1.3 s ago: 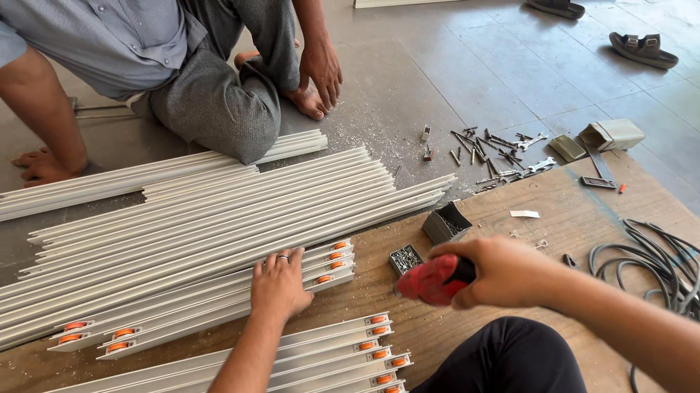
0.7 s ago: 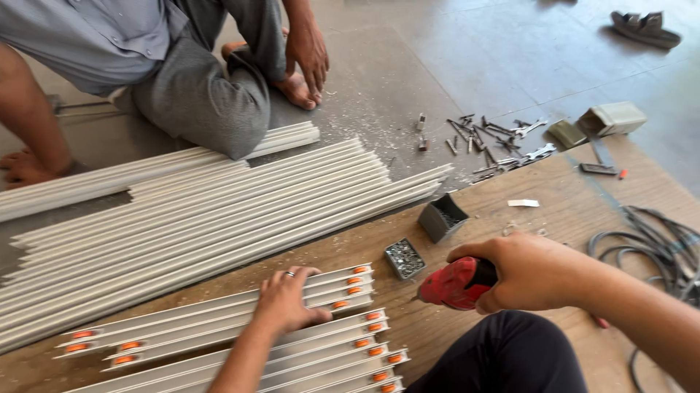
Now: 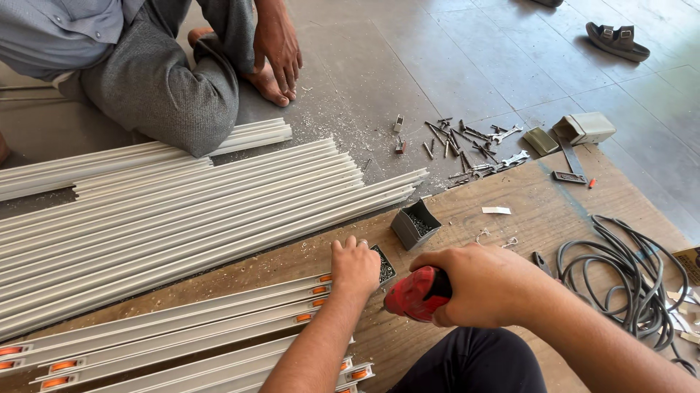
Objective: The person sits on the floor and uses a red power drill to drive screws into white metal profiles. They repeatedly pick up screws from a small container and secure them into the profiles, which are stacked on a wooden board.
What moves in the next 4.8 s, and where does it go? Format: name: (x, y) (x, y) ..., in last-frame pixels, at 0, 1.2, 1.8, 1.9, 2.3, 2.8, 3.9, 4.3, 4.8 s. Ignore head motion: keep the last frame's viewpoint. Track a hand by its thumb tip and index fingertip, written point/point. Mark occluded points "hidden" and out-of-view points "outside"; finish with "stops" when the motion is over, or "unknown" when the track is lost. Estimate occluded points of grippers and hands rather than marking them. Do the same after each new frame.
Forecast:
red power drill: (419, 294) (369, 336) (383, 359) (393, 366) (420, 353) (397, 328) (309, 311) (300, 303) (272, 306)
small metal screw: hidden (251, 299) (267, 316) (273, 322) (260, 319) (274, 300) hidden hidden hidden
left hand: (368, 269)/(366, 262) (235, 302)/(243, 299) (253, 312)/(262, 314) (257, 319)/(268, 323) (238, 314)/(251, 317) (258, 306)/(281, 300) (279, 334)/(299, 303) (292, 326)/(298, 299) (295, 322)/(289, 306)
right hand: (440, 328)/(415, 271) (396, 391)/(380, 300) outside/(389, 316) outside/(394, 323) (444, 392)/(431, 310) (410, 369)/(394, 290) (319, 352)/(309, 277) (314, 343)/(309, 280) (283, 339)/(302, 292)

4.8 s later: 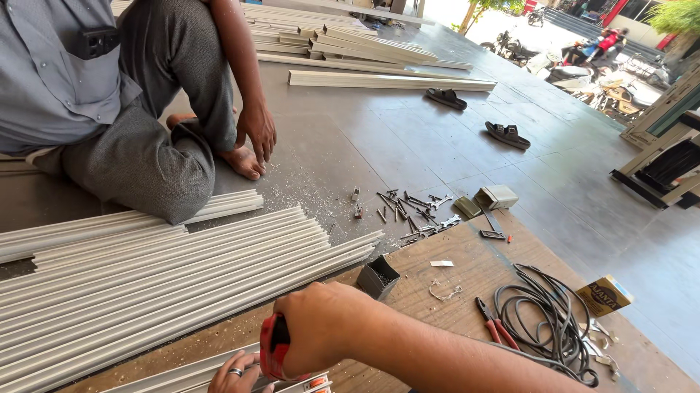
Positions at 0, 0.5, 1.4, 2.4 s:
red power drill: (277, 345) (277, 345) (269, 347) (361, 322)
right hand: (290, 370)/(299, 332) (291, 374)/(295, 330) (281, 378)/(285, 332) (366, 333)/(363, 307)

